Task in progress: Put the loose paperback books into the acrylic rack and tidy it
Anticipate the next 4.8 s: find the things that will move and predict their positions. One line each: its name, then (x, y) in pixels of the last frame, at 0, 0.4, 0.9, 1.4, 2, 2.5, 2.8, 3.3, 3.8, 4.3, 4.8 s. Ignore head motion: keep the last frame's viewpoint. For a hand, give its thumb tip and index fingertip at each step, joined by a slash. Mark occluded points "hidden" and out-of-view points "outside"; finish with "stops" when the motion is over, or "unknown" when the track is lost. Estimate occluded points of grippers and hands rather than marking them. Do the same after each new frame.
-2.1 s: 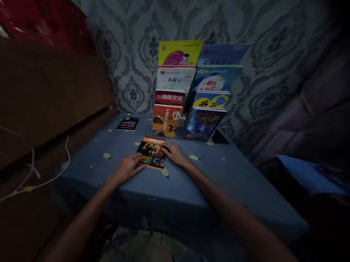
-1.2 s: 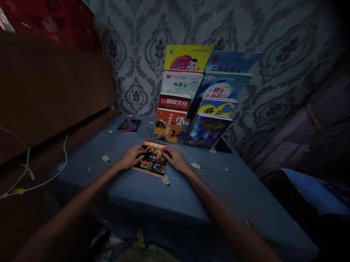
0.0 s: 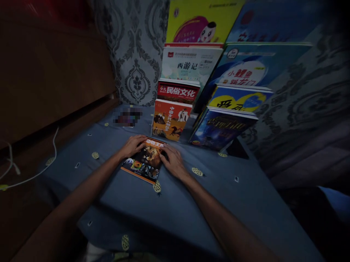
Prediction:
left hand: (145, 143)/(149, 139) (145, 143)/(149, 139) (147, 144)/(150, 141) (148, 147)/(156, 143) (152, 148)/(163, 146) (160, 151)/(167, 146) (159, 151)/(168, 148) (156, 152)/(168, 152) (153, 160)/(164, 161) (142, 183)/(159, 183) (141, 179)/(154, 166)
right hand: (161, 155)/(158, 148) (164, 153)/(160, 146) (166, 152)/(162, 146) (167, 152)/(162, 146) (169, 152)/(167, 141) (170, 151)/(169, 139) (170, 150)/(170, 138) (169, 152)/(166, 141) (165, 152)/(164, 143) (160, 155)/(161, 146) (160, 156)/(161, 146)

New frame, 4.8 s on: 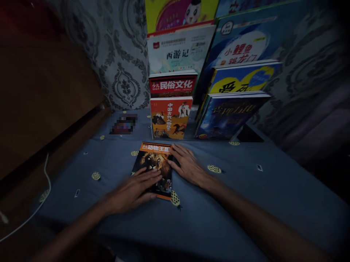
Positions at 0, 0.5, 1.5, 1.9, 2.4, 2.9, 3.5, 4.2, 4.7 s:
orange and black lion-cover paperback: (153, 168) (153, 168) (154, 157) (174, 154) (161, 174) stops
left hand: (154, 196)/(165, 176) (148, 157)/(144, 145) (146, 141)/(147, 134) (149, 161)/(161, 156) (143, 190)/(158, 186) (141, 163)/(144, 155) (161, 152)/(167, 146) (175, 183)/(184, 173) (181, 205)/(193, 192)
right hand: (169, 161)/(166, 150) (168, 165)/(166, 154) (171, 156)/(170, 148) (182, 154)/(174, 143) (179, 166)/(165, 161) (178, 164)/(166, 160) (179, 163)/(166, 160) (182, 157)/(170, 149) (174, 164)/(166, 156)

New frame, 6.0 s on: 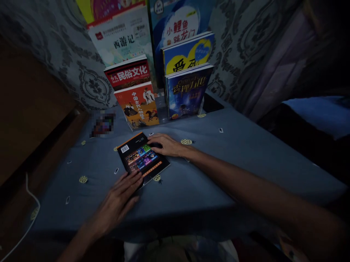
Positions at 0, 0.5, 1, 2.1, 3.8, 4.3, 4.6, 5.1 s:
orange and black lion-cover paperback: (142, 158) (142, 158) (142, 158) (140, 199) (143, 135) (143, 134) (142, 134) (141, 140)
left hand: (136, 195)/(145, 178) (167, 189)/(172, 171) (142, 201)/(141, 181) (118, 238)/(121, 214) unknown
right hand: (151, 149)/(146, 145) (151, 148)/(145, 144) (151, 157)/(144, 150) (165, 222)/(150, 211) (151, 139)/(148, 139) (151, 139)/(152, 145) (152, 141)/(155, 146) (152, 146)/(150, 142)

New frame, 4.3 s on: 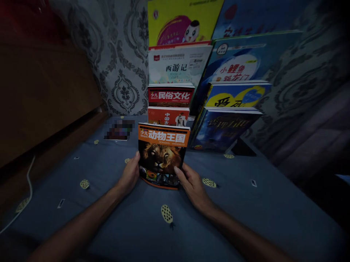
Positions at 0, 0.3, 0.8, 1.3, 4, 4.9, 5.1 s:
orange and black lion-cover paperback: (162, 156) (161, 156) (159, 161) (149, 163) (166, 137) (168, 126) (168, 127)
right hand: (174, 167)/(171, 172) (173, 169)/(173, 175) (174, 177)/(170, 169) (170, 182)/(164, 179) (180, 146)/(177, 138) (185, 131)/(180, 129) (183, 131)/(180, 132)

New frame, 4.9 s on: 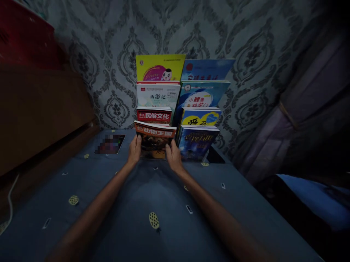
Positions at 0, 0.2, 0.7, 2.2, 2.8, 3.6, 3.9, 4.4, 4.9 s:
left hand: (139, 135)/(144, 139) (140, 136)/(143, 141) (140, 139)/(141, 138) (140, 139)/(139, 138) (140, 138)/(139, 139) (128, 141)/(127, 138) (118, 151)/(112, 148) (115, 151)/(116, 151) (119, 151)/(113, 149)
right hand: (167, 144)/(164, 143) (166, 144)/(164, 145) (166, 148)/(164, 142) (166, 154)/(165, 144) (165, 154)/(166, 143) (164, 161)/(166, 148) (162, 167)/(158, 156) (161, 167)/(157, 159) (161, 167)/(156, 160)

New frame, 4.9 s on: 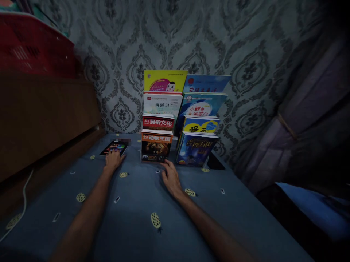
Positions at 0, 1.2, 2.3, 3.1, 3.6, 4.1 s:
black paperback with colorful picture grid: (115, 147) (114, 164) (136, 190) (143, 195) (143, 194) (149, 196)
left hand: (124, 154)/(118, 152) (144, 137)/(147, 135) (129, 179)/(122, 180) (138, 180)/(142, 172) (151, 179)/(157, 173) (143, 167)/(146, 165)
right hand: (164, 171)/(159, 163) (164, 172)/(158, 167) (161, 172)/(156, 169) (152, 180)/(146, 178) (159, 189)/(153, 182) (183, 178)/(180, 171)

